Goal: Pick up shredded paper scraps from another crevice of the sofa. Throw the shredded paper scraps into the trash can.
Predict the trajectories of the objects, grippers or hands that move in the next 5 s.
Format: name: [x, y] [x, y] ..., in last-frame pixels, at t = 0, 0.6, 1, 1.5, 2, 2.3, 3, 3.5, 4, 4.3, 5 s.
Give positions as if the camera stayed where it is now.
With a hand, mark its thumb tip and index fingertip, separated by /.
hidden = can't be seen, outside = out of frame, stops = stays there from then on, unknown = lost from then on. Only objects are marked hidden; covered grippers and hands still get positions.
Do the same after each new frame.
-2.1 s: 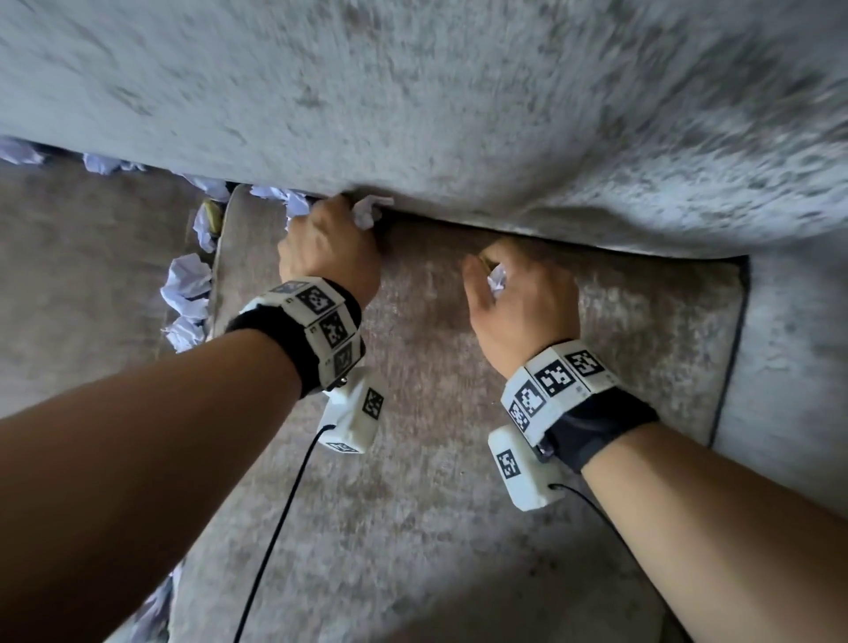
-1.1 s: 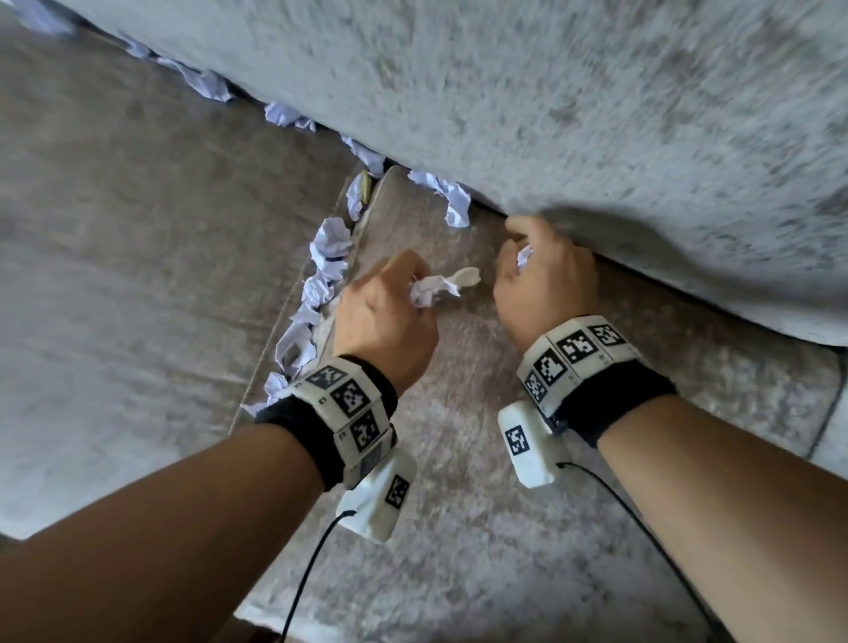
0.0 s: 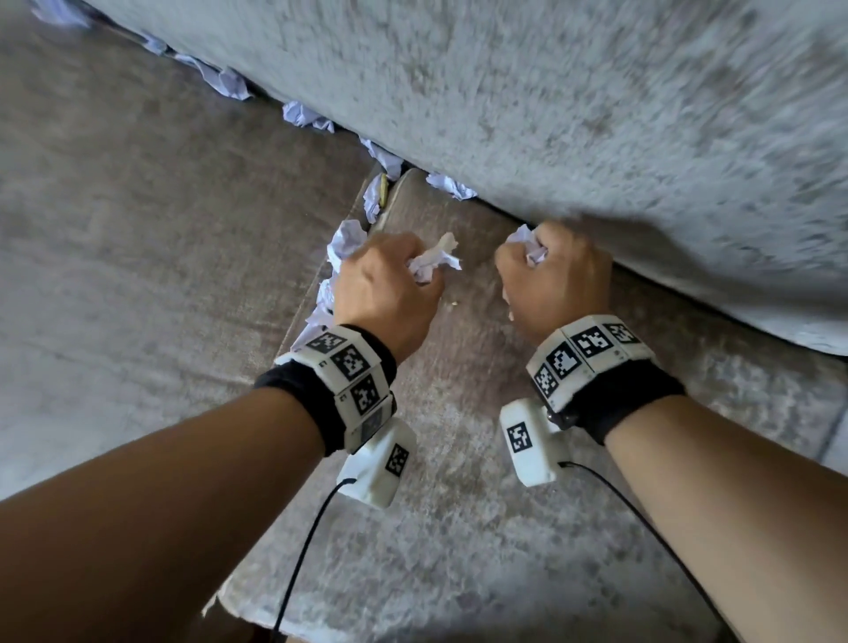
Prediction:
bunch of white paper scraps: [432, 259] [465, 196] [490, 233] [374, 386] hidden hidden hidden hidden hidden hidden outside
bunch of white paper scraps: [527, 244] [610, 302] [604, 309] [754, 510] hidden hidden hidden hidden hidden hidden outside
left hand: [434, 258]/[423, 267] [492, 198]/[449, 185] [505, 228]/[492, 228] [437, 378]/[365, 402] unknown
right hand: [514, 244]/[537, 270] [584, 298]/[600, 303] [581, 301]/[587, 309] [683, 458]/[689, 512] unknown

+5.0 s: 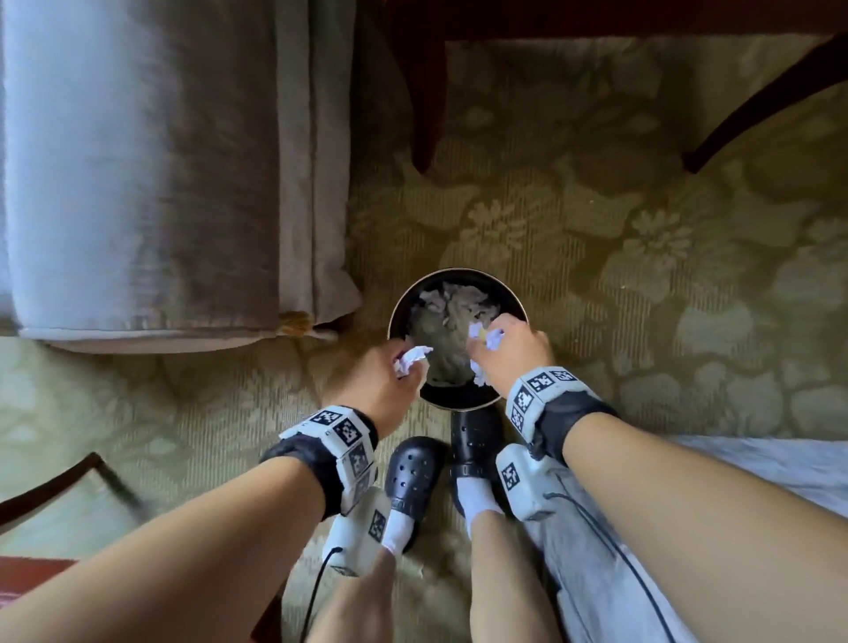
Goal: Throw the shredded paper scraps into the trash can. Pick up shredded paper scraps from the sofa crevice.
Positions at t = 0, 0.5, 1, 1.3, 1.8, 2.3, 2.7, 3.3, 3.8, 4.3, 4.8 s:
bunch of white paper scraps: [412, 359] [452, 335] [489, 321] hidden hidden hidden hidden hidden hidden hidden hidden
left hand: [428, 361]/[425, 372] [463, 348]/[446, 324] [510, 337]/[482, 294] unknown
right hand: [470, 340]/[488, 343] [483, 343]/[498, 331] [528, 322]/[551, 300] unknown

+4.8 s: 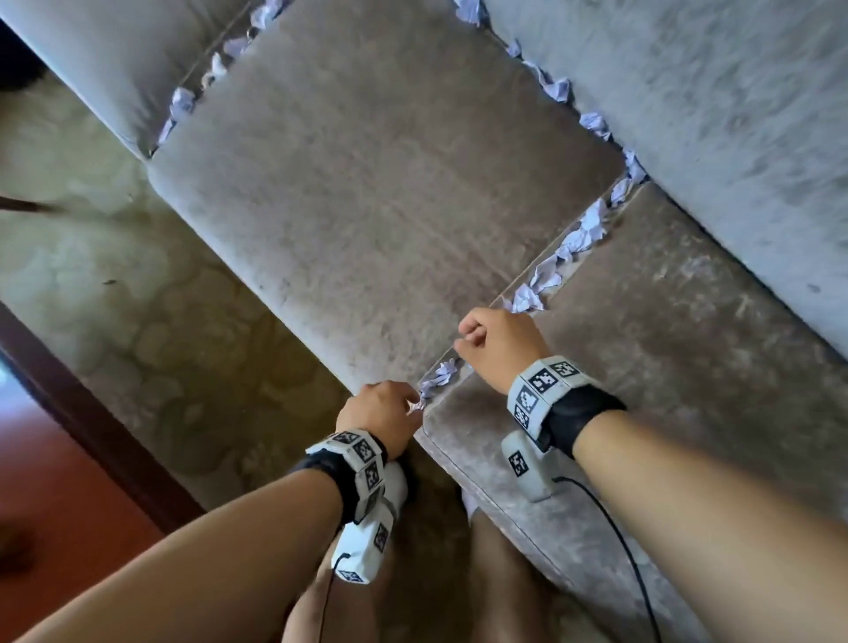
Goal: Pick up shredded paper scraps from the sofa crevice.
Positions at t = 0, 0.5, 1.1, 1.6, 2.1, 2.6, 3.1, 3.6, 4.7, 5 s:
bunch of white paper scraps: hidden [478, 340] [478, 340] [478, 340] [478, 340] [495, 334] [440, 350] [415, 364] [499, 315] [497, 319]
bunch of white paper scraps: [440, 375] [436, 376] [428, 390] [458, 358] [535, 350] [570, 362] [506, 356] [470, 344] [598, 348] [587, 337]
left hand: [421, 406]/[421, 398] [426, 411]/[421, 392] [408, 415]/[401, 415] [400, 394]/[410, 396] [469, 345]/[466, 338] [493, 336]/[485, 343] [440, 350]/[449, 353] [427, 350]/[419, 376] [515, 330]/[505, 330] [498, 331]/[501, 333]
right hand: [459, 340]/[461, 337] [451, 377]/[452, 371] [427, 390]/[426, 384] [454, 354]/[462, 364] [534, 351]/[529, 340] [560, 362]/[554, 349] [478, 356]/[485, 342] [468, 344]/[476, 342] [587, 347]/[580, 348] [575, 337]/[571, 338]

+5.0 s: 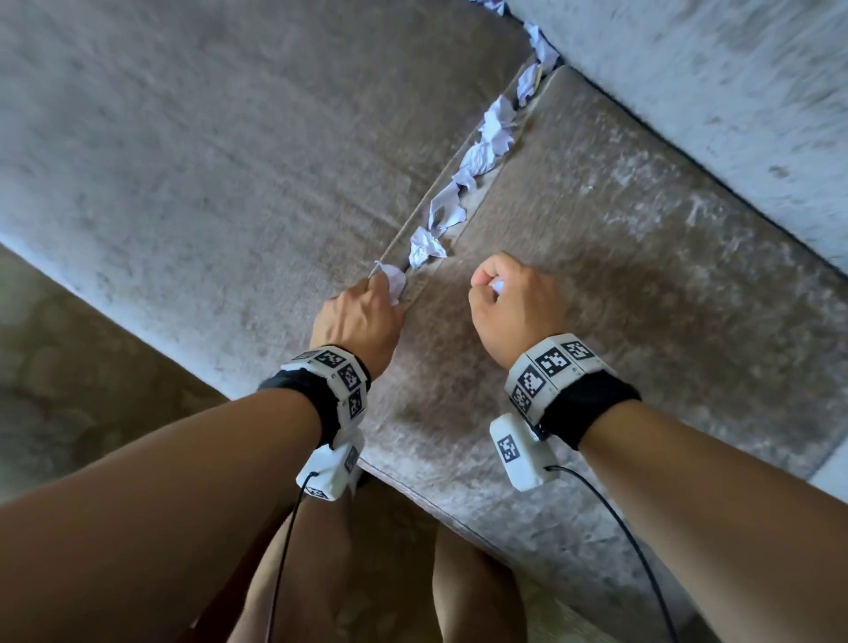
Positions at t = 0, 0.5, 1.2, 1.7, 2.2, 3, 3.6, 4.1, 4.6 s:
bunch of white paper scraps: [391, 280] [362, 260] [357, 248] [403, 223] [429, 216] [442, 209] [382, 208] [364, 226] [403, 212]
bunch of white paper scraps: [496, 285] [467, 253] [423, 256] [492, 246] [506, 258] [529, 276] [460, 229] [439, 203] [473, 213]
left hand: [390, 295]/[397, 297] [360, 261]/[350, 265] [369, 227]/[350, 248] [412, 212]/[422, 223] [466, 197]/[449, 206] [458, 190]/[432, 215] [393, 186]/[388, 204] [363, 215]/[371, 220] [416, 195]/[414, 198]
right hand: [485, 286]/[478, 289] [432, 248]/[443, 241] [408, 251]/[418, 260] [485, 249]/[490, 265] [548, 262]/[539, 258] [508, 261]/[515, 265] [461, 233]/[449, 221] [421, 209]/[445, 205] [461, 201]/[472, 223]

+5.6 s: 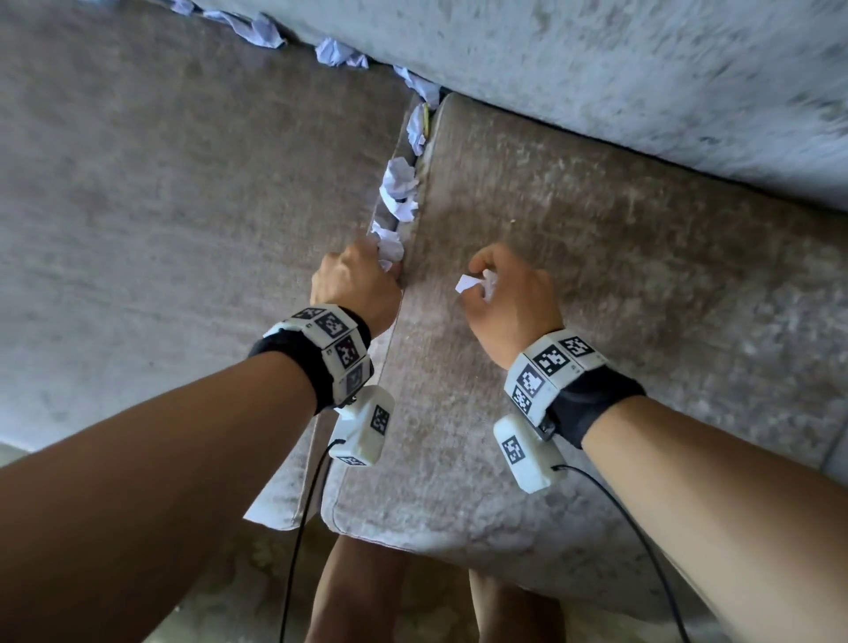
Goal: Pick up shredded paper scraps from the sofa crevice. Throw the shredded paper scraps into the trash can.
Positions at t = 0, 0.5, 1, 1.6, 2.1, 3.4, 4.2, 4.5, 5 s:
bunch of white paper scraps: [387, 247] [339, 283] [310, 295] hidden hidden hidden outside outside outside
bunch of white paper scraps: [477, 282] [415, 239] [384, 228] hidden hidden hidden outside outside outside
left hand: [385, 262]/[397, 257] [342, 298]/[341, 297] [316, 310]/[313, 315] unknown
right hand: [477, 282]/[472, 276] [385, 235]/[402, 209] [381, 229]/[393, 251] unknown

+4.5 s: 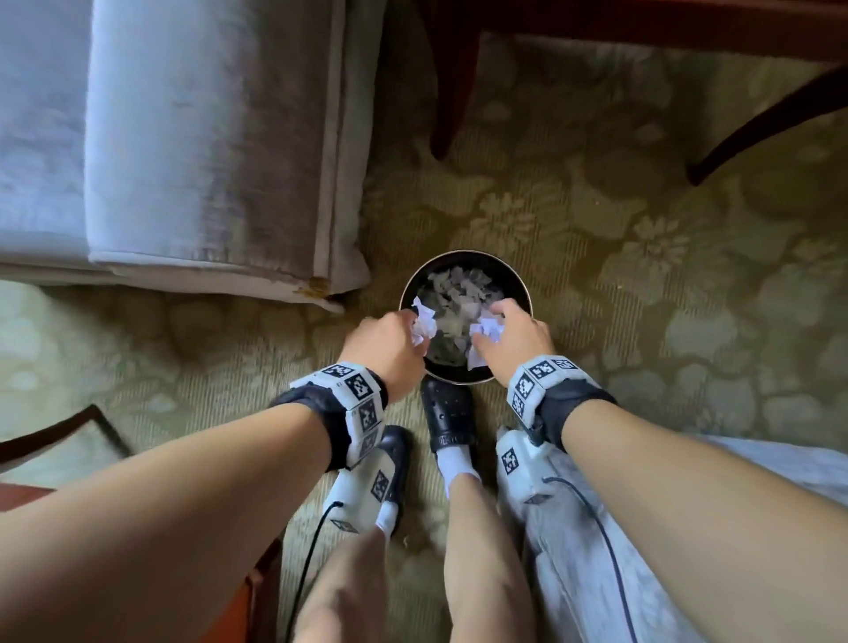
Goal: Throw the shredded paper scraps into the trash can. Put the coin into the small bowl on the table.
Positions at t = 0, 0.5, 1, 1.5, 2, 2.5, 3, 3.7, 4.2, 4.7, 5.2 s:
bunch of white paper scraps: [423, 322] [422, 309] [448, 299] [481, 312] hidden hidden hidden hidden hidden hidden hidden
small coin: hidden hidden hidden hidden [483, 308] [479, 309] hidden hidden hidden hidden outside
left hand: [416, 341]/[419, 342] [417, 328]/[423, 332] [444, 313]/[445, 313] [465, 323]/[458, 310] [491, 306]/[487, 313] [507, 305]/[501, 312] [341, 326]/[335, 330] unknown
right hand: [480, 332]/[492, 312] [465, 325]/[484, 297] [472, 312]/[482, 292] [509, 323]/[514, 311] [526, 321]/[525, 312] [515, 315]/[515, 312] [377, 319]/[379, 315] unknown

